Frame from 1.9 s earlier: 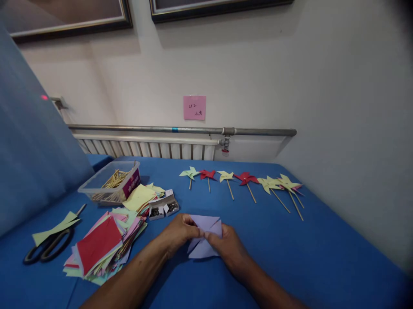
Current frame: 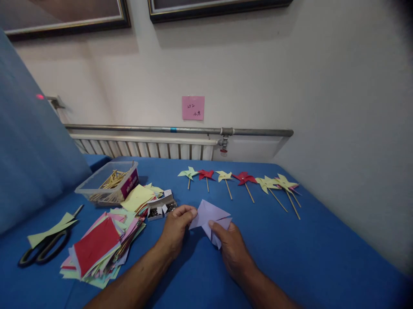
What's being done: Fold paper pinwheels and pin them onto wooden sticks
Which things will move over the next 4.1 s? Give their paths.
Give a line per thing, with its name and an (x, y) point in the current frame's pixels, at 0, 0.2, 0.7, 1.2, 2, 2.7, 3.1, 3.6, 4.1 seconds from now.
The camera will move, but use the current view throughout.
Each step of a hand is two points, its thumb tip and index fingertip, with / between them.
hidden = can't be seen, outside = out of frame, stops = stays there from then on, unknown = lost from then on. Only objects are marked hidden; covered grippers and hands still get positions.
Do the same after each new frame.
lavender paper pinwheel: (210, 221) (208, 224) (214, 226) (214, 227) (214, 225) (208, 225) (204, 234) (203, 224) (208, 219)
left hand: (200, 210)/(197, 215) (199, 213)/(196, 214) (201, 222)/(207, 226) (204, 224)/(208, 227) (205, 224)/(208, 225) (203, 217)/(199, 225) (204, 233)/(199, 231) (202, 223)/(201, 224) (211, 219)/(208, 220)
right hand: (207, 218)/(204, 217) (205, 223)/(202, 218) (206, 225)/(208, 231) (207, 223)/(208, 228) (208, 220)/(205, 222) (207, 225)/(206, 227) (201, 234)/(198, 235) (221, 212)/(209, 220) (206, 219)/(204, 213)

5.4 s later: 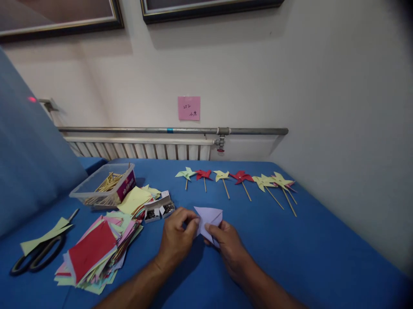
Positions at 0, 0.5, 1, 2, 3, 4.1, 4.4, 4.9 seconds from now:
lavender paper pinwheel: (208, 222) (211, 223) (211, 224) (209, 224) (210, 227) (212, 222) (207, 222) (202, 232)
left hand: (196, 217)/(197, 223) (202, 224)/(206, 228) (201, 224)/(205, 228) (204, 229)/(205, 232) (197, 225)/(202, 231) (201, 227)/(208, 228) (197, 216)/(195, 215) (200, 235)/(200, 225)

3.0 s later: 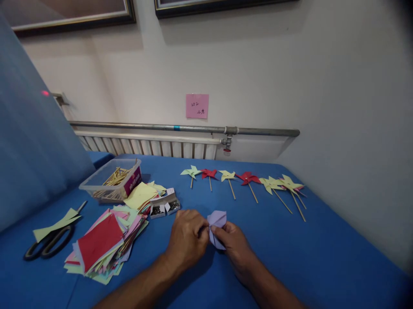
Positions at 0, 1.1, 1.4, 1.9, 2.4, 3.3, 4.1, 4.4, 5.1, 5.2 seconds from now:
lavender paper pinwheel: (216, 227) (219, 222) (214, 221) (208, 231) (208, 235) (207, 230) (210, 223) (211, 222) (216, 225) (216, 225)
left hand: (203, 224)/(208, 231) (208, 226)/(215, 227) (204, 215)/(201, 214) (207, 234)/(207, 224) (201, 238)/(209, 234) (205, 230)/(203, 220) (211, 223)/(206, 216) (209, 221)/(204, 216) (203, 219)/(207, 226) (205, 221)/(209, 227)
right hand: (208, 225)/(209, 230) (212, 219)/(208, 217) (211, 221)/(207, 218) (209, 233)/(201, 231) (206, 237)/(204, 240) (223, 214)/(212, 221) (207, 221)/(204, 216) (208, 222)/(205, 217) unknown

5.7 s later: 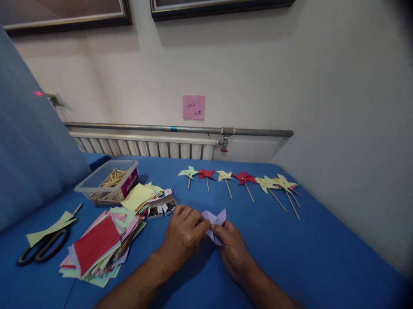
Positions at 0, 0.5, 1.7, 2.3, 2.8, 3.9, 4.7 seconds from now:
left hand: (206, 221)/(210, 224) (207, 222)/(209, 224) (212, 225)/(205, 227) (144, 173)/(146, 174) (139, 159)/(135, 156) (190, 224)/(187, 228) (171, 206)/(171, 210)
right hand: (207, 222)/(207, 222) (210, 220)/(205, 219) (206, 223)/(204, 220) (211, 217)/(209, 217) (211, 217)/(209, 220) (214, 216)/(210, 214) (214, 215)/(211, 215)

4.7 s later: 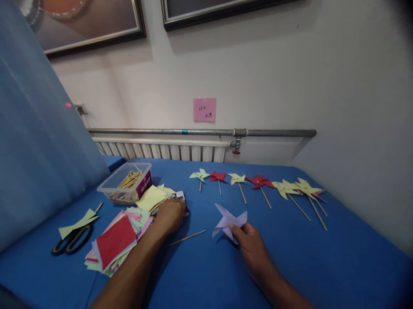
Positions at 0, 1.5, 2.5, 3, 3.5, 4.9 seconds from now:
lavender paper pinwheel: (229, 223) (229, 223) (240, 215) (255, 210) (239, 213) (233, 218)
left hand: (183, 209)/(183, 213) (185, 204)/(184, 205) (201, 228)/(201, 230) (193, 216)/(196, 221) (193, 228)/(197, 230) (199, 223)/(201, 230)
right hand: (227, 221)/(224, 220) (227, 221)/(223, 218) (235, 214)/(239, 216) (249, 208)/(251, 209) (236, 210)/(236, 211) (231, 215)/(230, 216)

